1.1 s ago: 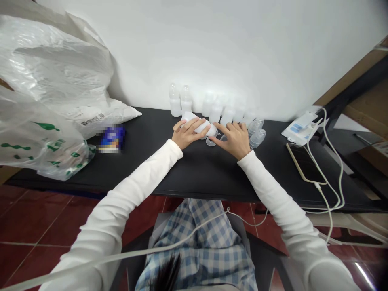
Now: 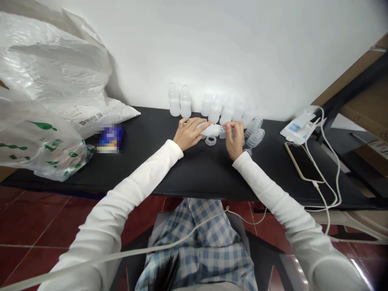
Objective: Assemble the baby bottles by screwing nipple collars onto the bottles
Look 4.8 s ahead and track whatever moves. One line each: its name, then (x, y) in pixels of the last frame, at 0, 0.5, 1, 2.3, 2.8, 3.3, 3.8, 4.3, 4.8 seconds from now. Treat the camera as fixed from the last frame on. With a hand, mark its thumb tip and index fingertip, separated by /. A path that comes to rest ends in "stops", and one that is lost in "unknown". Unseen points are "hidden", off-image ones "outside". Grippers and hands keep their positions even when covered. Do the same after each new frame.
frosted baby bottle with nipple collar: (205, 129) (206, 134) (208, 134) (168, 108) stops
clear bottle cap: (224, 130) (221, 134) (222, 134) (165, 94) stops
translucent collar ring: hidden (184, 126) (184, 126) (184, 126) (186, 126) (181, 120) (205, 127) (209, 132) (212, 133)
clear silicone nipple: hidden hidden hidden hidden hidden (224, 130) (211, 130) stops
left hand: (201, 132)/(211, 121) (209, 140)/(214, 125) (205, 135)/(218, 132) (173, 116)/(164, 107) (183, 123)/(188, 122) (183, 119)/(184, 117) (203, 120)/(200, 126) (209, 125)/(205, 130) (213, 133)/(209, 130)
right hand: (228, 124)/(223, 127) (228, 128)/(221, 129) (230, 121)/(222, 132) (227, 136)/(222, 129) (232, 141)/(220, 131) (227, 129)/(220, 126) (211, 133)/(209, 130) (212, 131)/(212, 129) (213, 132)/(215, 127)

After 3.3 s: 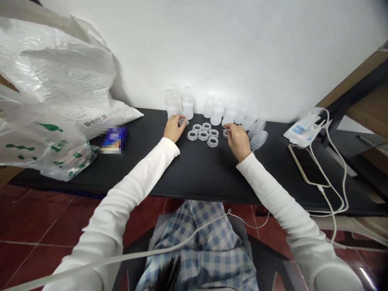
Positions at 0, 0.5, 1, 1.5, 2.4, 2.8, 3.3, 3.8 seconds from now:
translucent collar ring: (183, 121) (207, 129) (212, 135) stops
clear silicone nipple: (226, 132) (213, 132) stops
left hand: (186, 121)/(186, 119) (206, 122)/(202, 128) (211, 127)/(207, 132) (215, 135)/(211, 132) (215, 136)/(207, 136) (214, 136)/(208, 136) (212, 136)/(209, 132) (211, 137)/(208, 133)
right hand: (229, 131)/(223, 127) (213, 135)/(211, 132) (215, 133)/(215, 131) (215, 133)/(217, 129) (213, 136)/(212, 134) stops

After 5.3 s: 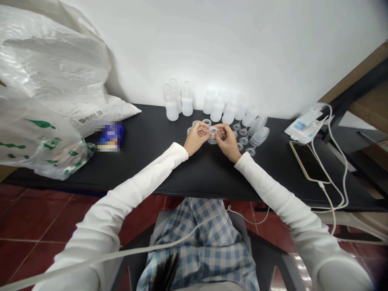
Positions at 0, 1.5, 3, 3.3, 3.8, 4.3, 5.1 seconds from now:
translucent collar ring: (213, 130) (213, 130) (231, 123) (232, 121) (218, 126) (217, 131) (215, 132)
clear silicone nipple: (213, 130) (215, 130) (235, 124) (236, 124) (223, 126) (222, 131) hidden
frosted baby bottle: (207, 103) (207, 103) (209, 104) (205, 110) (202, 127) (199, 131) (199, 132)
left hand: (213, 133)/(207, 129) (212, 131)/(208, 128) (210, 109)/(204, 105) (206, 118)/(201, 110) (200, 134)/(202, 121) (199, 132)/(197, 127) (194, 119)/(195, 129)
right hand: (213, 132)/(214, 128) (210, 133)/(218, 126) (227, 123)/(229, 119) (229, 122)/(231, 117) (221, 128)/(220, 126) (221, 132)/(217, 135) (217, 136)/(212, 138)

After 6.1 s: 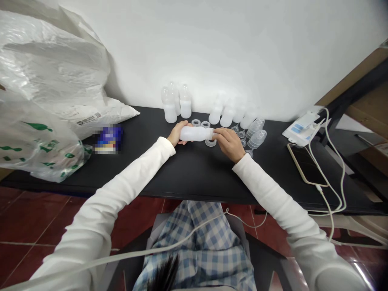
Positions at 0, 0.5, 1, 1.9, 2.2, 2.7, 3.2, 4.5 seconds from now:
frosted baby bottle: (195, 133) (195, 133) (195, 133) (196, 135) (197, 135) (200, 134) (202, 134) (199, 126)
left hand: (190, 119)/(192, 131) (190, 119)/(191, 131) (191, 120)/(192, 131) (192, 123)/(196, 131) (193, 125)/(195, 130) (199, 137)/(204, 128) (198, 133)/(203, 133) (195, 131)/(200, 119)
right hand: (217, 137)/(211, 139) (213, 137)/(211, 130) (209, 141)/(211, 128) (209, 140)/(212, 131) (209, 141)/(210, 130) (211, 141)/(214, 137) (212, 143)/(214, 143) (257, 113)/(257, 106)

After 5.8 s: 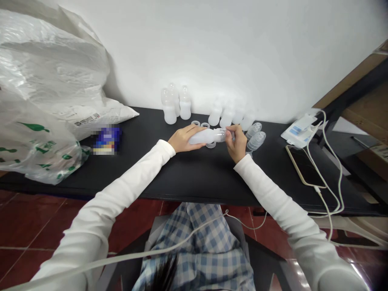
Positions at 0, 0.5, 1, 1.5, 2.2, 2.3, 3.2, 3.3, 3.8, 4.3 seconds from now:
translucent collar ring: (215, 135) (220, 138) (217, 124) (181, 104) (177, 108) stops
frosted baby bottle: (201, 137) (207, 136) (201, 124) (181, 117) stops
clear bottle cap: (222, 134) (224, 139) (223, 124) (182, 97) (177, 101) stops
translucent collar ring: hidden hidden hidden (192, 131) (192, 131) (192, 131) (190, 126) (193, 126) (207, 134) (209, 137)
clear silicone nipple: hidden hidden hidden hidden hidden hidden (224, 135) (218, 135) (211, 134) (210, 136)
left hand: (205, 144)/(206, 129) (206, 142)/(211, 131) (201, 130)/(197, 117) (184, 122)/(175, 116) (179, 126)/(171, 116) (177, 126)/(168, 115) (195, 128)/(193, 122) (196, 124)/(194, 122) (205, 127)/(209, 131) (207, 130)/(205, 134)
right hand: (227, 131)/(224, 130) (229, 128)/(224, 134) (227, 126)/(224, 127) (212, 139)/(211, 140) (224, 141)/(228, 142) (225, 141)/(228, 142) (229, 136)/(219, 133) (223, 134)/(214, 133) (213, 136)/(212, 135) (214, 135)/(213, 134)

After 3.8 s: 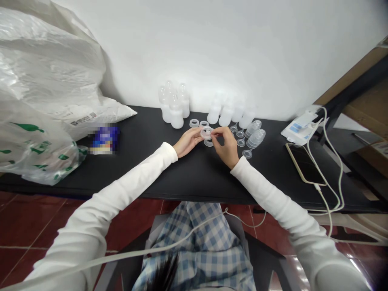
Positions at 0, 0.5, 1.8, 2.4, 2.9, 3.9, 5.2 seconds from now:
left hand: (204, 126)/(207, 129) (206, 128)/(204, 133) (210, 136)/(207, 134) stops

